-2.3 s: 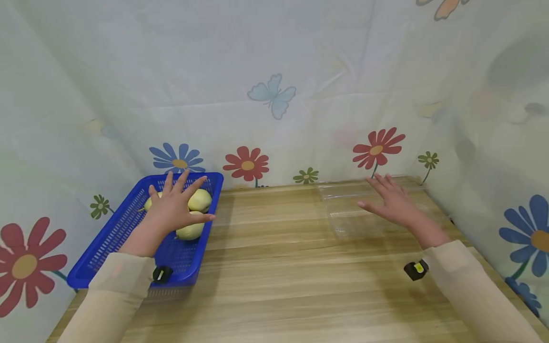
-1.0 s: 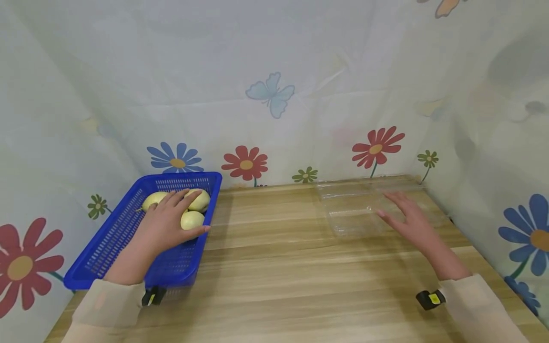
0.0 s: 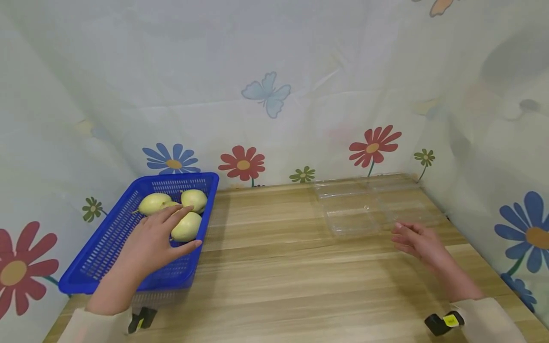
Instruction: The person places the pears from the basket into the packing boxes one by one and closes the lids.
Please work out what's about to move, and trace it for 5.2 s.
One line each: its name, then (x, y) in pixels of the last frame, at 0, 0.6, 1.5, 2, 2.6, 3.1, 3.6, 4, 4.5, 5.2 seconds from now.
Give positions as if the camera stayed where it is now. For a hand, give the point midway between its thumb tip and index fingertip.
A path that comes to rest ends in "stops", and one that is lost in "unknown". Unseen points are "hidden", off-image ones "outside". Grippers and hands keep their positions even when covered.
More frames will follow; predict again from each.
clear plastic clamshell box: (347, 207) (347, 207) (346, 206) (345, 207) (341, 209) (330, 211) (316, 215) (312, 217) (305, 217) (291, 220)
left hand: (192, 224) (193, 229) (192, 231) (196, 235) (198, 232) stops
right hand: (385, 224) (380, 224) (377, 221) (373, 227) (365, 230) (356, 232) (343, 234) (339, 234) (330, 236) (313, 237)

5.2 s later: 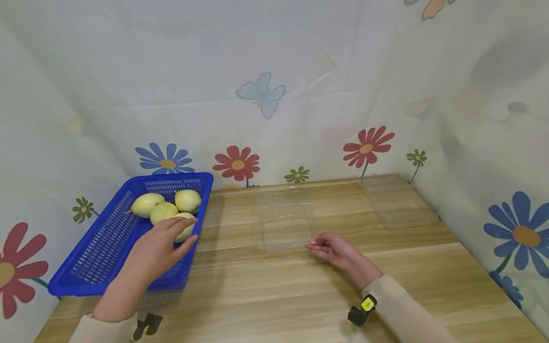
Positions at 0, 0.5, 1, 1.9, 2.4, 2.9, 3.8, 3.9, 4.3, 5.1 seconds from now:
left hand: (194, 229) (195, 229) (188, 227) (155, 200) (144, 192) (149, 195) (153, 206) (153, 207) (156, 207) (161, 205)

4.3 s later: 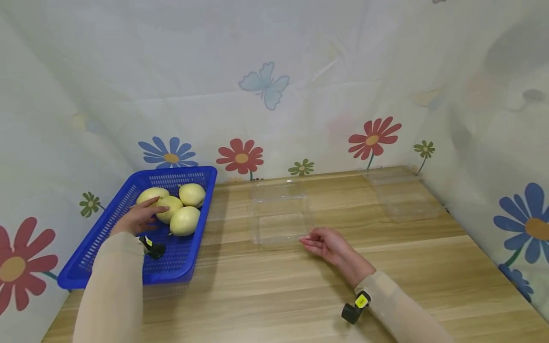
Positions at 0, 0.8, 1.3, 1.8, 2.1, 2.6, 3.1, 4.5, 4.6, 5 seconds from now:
pale yellow pear: (169, 210) (170, 208) (171, 208) (167, 207) (164, 207) (159, 207) (156, 203) (153, 175) (152, 171) (158, 162)
left hand: (160, 202) (166, 200) (168, 200) (164, 198) (160, 198) (157, 198) (156, 195) (148, 164) (148, 161) (153, 152)

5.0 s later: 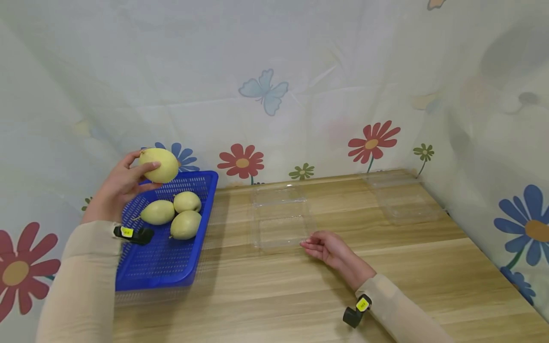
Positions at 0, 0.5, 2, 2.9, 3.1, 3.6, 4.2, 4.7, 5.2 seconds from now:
pale yellow pear: (160, 166) (173, 160) (246, 171) (267, 181) (270, 183) (279, 190) (291, 200) (292, 207) (295, 212)
left hand: (155, 157) (170, 153) (241, 162) (261, 170) (265, 173) (273, 180) (285, 191) (287, 197) (289, 203)

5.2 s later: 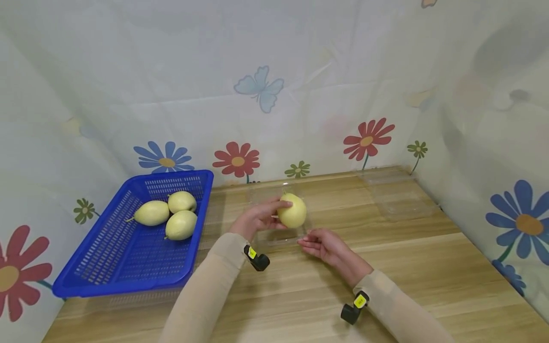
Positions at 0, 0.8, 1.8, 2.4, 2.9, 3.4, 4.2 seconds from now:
pale yellow pear: (292, 211) (293, 217) (295, 222) (294, 222) (295, 223) (294, 224) (288, 225)
left hand: (286, 201) (288, 207) (289, 211) (290, 212) (291, 214) (287, 215) (280, 212)

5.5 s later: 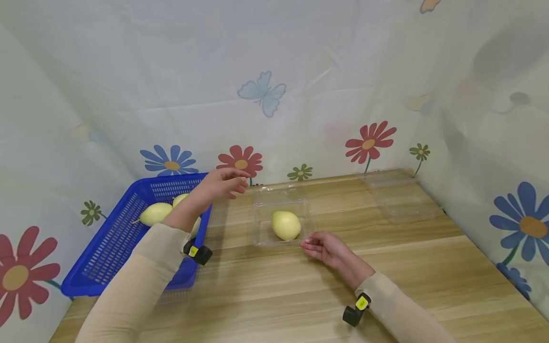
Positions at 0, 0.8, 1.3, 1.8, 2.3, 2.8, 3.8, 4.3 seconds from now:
left hand: (243, 178) (208, 167) (189, 172) (170, 178) (161, 188) (168, 199) (181, 215) (183, 217)

